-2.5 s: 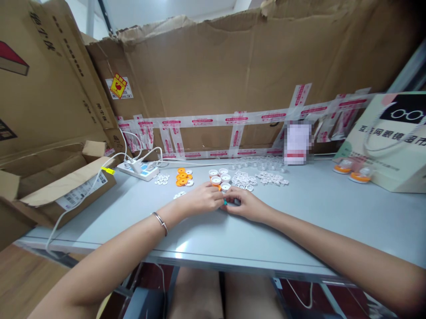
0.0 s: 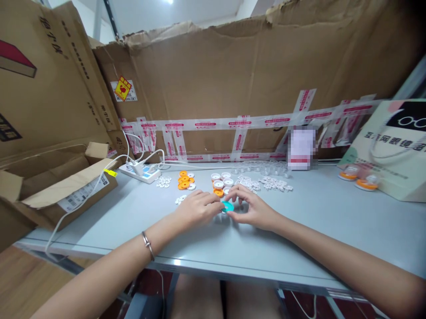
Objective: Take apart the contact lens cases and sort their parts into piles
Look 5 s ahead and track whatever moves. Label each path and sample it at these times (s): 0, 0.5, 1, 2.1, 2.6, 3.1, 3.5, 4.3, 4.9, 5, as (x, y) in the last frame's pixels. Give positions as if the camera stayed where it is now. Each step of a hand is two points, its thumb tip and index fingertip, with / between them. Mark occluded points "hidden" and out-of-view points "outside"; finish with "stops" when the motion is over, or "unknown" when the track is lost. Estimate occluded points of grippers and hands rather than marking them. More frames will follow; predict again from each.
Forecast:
teal round lid: (228, 207) (186, 172) (193, 173) (189, 174) stops
orange lens case cap: (367, 185) (367, 185) (367, 185) (363, 182) (340, 191) (315, 200) (259, 214) (224, 208) (224, 212) (224, 213)
clear lens case cup: (371, 179) (371, 179) (371, 179) hidden hidden (319, 193) (262, 206) (227, 202) (232, 187) (231, 183)
white round lid: hidden hidden hidden hidden hidden (314, 204) (258, 219) hidden hidden hidden
small white drive gear: (224, 214) (224, 214) (224, 214) hidden hidden (154, 180) (156, 180) hidden hidden hidden
left hand: (219, 209)/(222, 208) (182, 174)/(183, 176) (189, 171)/(189, 174) (229, 211)/(226, 216) (219, 210)/(226, 216) (152, 184)/(154, 182) (157, 186)/(158, 179) (233, 221)/(222, 212) (229, 221)/(219, 216) (229, 221)/(219, 215)
right hand: (229, 213)/(225, 205) (235, 194)/(229, 187) (237, 191)/(230, 186) (355, 163)/(398, 166) (355, 167)/(373, 172) (308, 193)/(311, 189) (256, 210)/(259, 206) (218, 211)/(231, 206) (225, 195)/(224, 192) (225, 186)/(227, 181)

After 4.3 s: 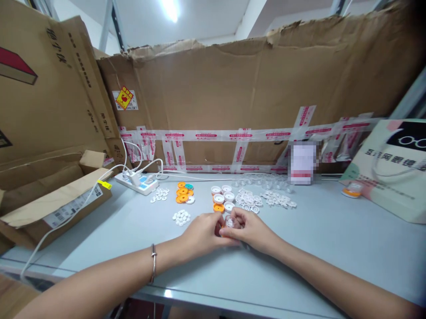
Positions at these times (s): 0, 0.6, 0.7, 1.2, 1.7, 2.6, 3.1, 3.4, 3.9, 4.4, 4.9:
clear lens case cup: (230, 222) (237, 209) (237, 205) (262, 181) hidden hidden hidden hidden hidden hidden hidden
white lens basket stem: hidden (228, 228) (227, 228) (228, 227) (227, 228) (229, 228) (229, 229) (229, 231) (230, 233) (240, 198) (228, 191)
left hand: (238, 245)/(225, 232) (233, 244)/(221, 237) (233, 244)/(222, 236) (232, 244)/(223, 236) (233, 244)/(223, 236) (232, 243)/(223, 235) (231, 243)/(224, 236) (231, 245)/(223, 237) (230, 246)/(224, 238) (235, 246)/(230, 234) (227, 195)/(234, 188)
right hand: (221, 232)/(234, 226) (229, 216)/(228, 213) (230, 206)/(231, 200) (257, 185)/(256, 178) (258, 185)/(258, 178) (229, 233)/(227, 233) (230, 231)/(227, 235) (231, 234)/(225, 238) (232, 230)/(225, 232) (236, 199)/(230, 193) (231, 196)/(239, 185)

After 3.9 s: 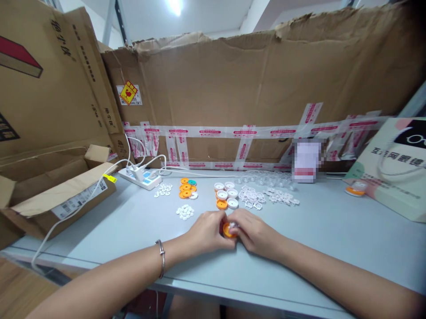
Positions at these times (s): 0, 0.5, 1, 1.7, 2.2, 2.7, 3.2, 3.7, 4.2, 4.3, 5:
white lens basket stem: (233, 227) (244, 192) (233, 185) (231, 187) (232, 197) (233, 203) (219, 185) (222, 186) (227, 193) (228, 192) (230, 196)
white lens basket cover: hidden hidden hidden hidden hidden (236, 204) (253, 178) (254, 187) hidden hidden hidden
left hand: (233, 240)/(226, 231) (237, 239)/(232, 228) (232, 189)/(239, 183) (230, 194)/(234, 185) (229, 197)/(234, 196) (231, 204)/(238, 202) (219, 188)/(221, 184) (221, 190)/(224, 184) (226, 194)/(226, 193) (224, 194)/(228, 191) (226, 198)/(233, 194)
right hand: (235, 224)/(228, 226) (240, 193)/(234, 188) (235, 190)/(244, 180) (237, 188)/(228, 184) (231, 195)/(224, 191) (230, 197)/(230, 198) (249, 178)/(252, 178) (253, 185)/(254, 188) (229, 197)/(224, 193) (229, 194)/(227, 194) (232, 193)/(227, 193)

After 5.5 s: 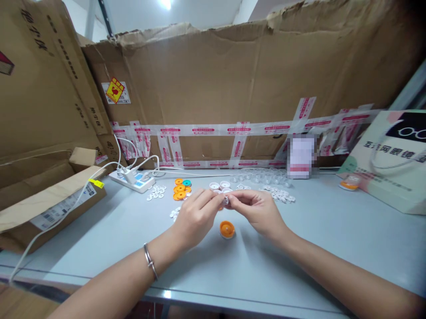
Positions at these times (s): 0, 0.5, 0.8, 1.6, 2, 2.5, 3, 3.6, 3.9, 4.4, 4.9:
orange lens case cap: (228, 229) (228, 229) (228, 229) (228, 229) (228, 229) (228, 229) (228, 229) (226, 226) (230, 207) (230, 201) (229, 200)
white lens basket stem: (225, 200) (223, 204) (220, 201) (219, 192) (222, 194) (280, 184) hidden hidden hidden hidden hidden
white lens basket cover: (227, 201) (235, 183) (252, 178) hidden hidden hidden hidden hidden hidden hidden hidden
left hand: (220, 202)/(227, 202) (221, 203)/(225, 203) (219, 200)/(223, 200) (218, 194)/(218, 185) (225, 200)/(223, 187) (223, 201)/(225, 194) (229, 231)/(227, 213) (229, 238)/(225, 226) (224, 238)/(226, 227) (224, 237)/(227, 228) (227, 236)/(227, 223)
right hand: (226, 198)/(222, 199) (237, 180)/(238, 182) (254, 176)/(254, 177) (237, 183)/(234, 186) (226, 194)/(221, 191) (280, 184)/(281, 183) (263, 189)/(268, 189) (226, 239)/(229, 229) (232, 215)/(227, 207) (230, 205)/(231, 198) (230, 213)/(236, 208)

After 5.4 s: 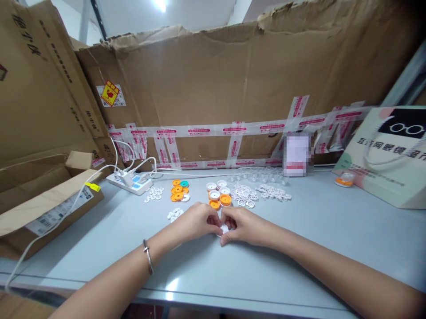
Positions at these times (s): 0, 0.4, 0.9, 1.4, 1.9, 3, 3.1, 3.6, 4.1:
small white gear: hidden hidden hidden hidden hidden (183, 203) (177, 211) hidden hidden
left hand: (223, 235)/(220, 231) (219, 232)/(214, 237) (175, 210)/(178, 214) (204, 220)/(208, 221) (225, 228)/(226, 233) (184, 203)/(186, 206) (176, 207)/(177, 211) (200, 218)/(198, 219) (219, 225)/(220, 224)
right hand: (219, 246)/(226, 229) (220, 244)/(227, 230) (220, 244)/(224, 230) (224, 244)/(220, 227) (225, 240)/(226, 229) (226, 241)/(223, 229) (227, 240)/(223, 228) (225, 239)/(222, 228) (224, 234)/(224, 227)

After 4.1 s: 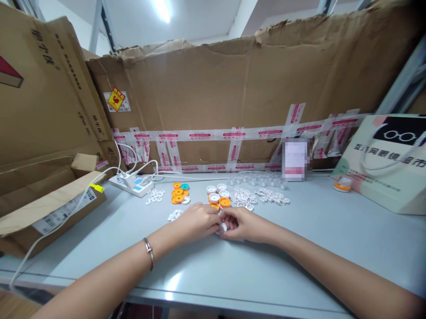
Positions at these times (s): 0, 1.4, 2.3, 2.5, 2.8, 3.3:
left hand: (217, 227)/(218, 226) (222, 224)/(217, 227) (150, 214)/(152, 215) (153, 216)/(154, 217) (157, 212)/(154, 215) (213, 225)/(218, 223)
right hand: (223, 236)/(222, 229) (226, 233)/(229, 227) (223, 237)/(220, 228) (223, 238)/(222, 228) (223, 234)/(222, 222) (221, 229)/(216, 219)

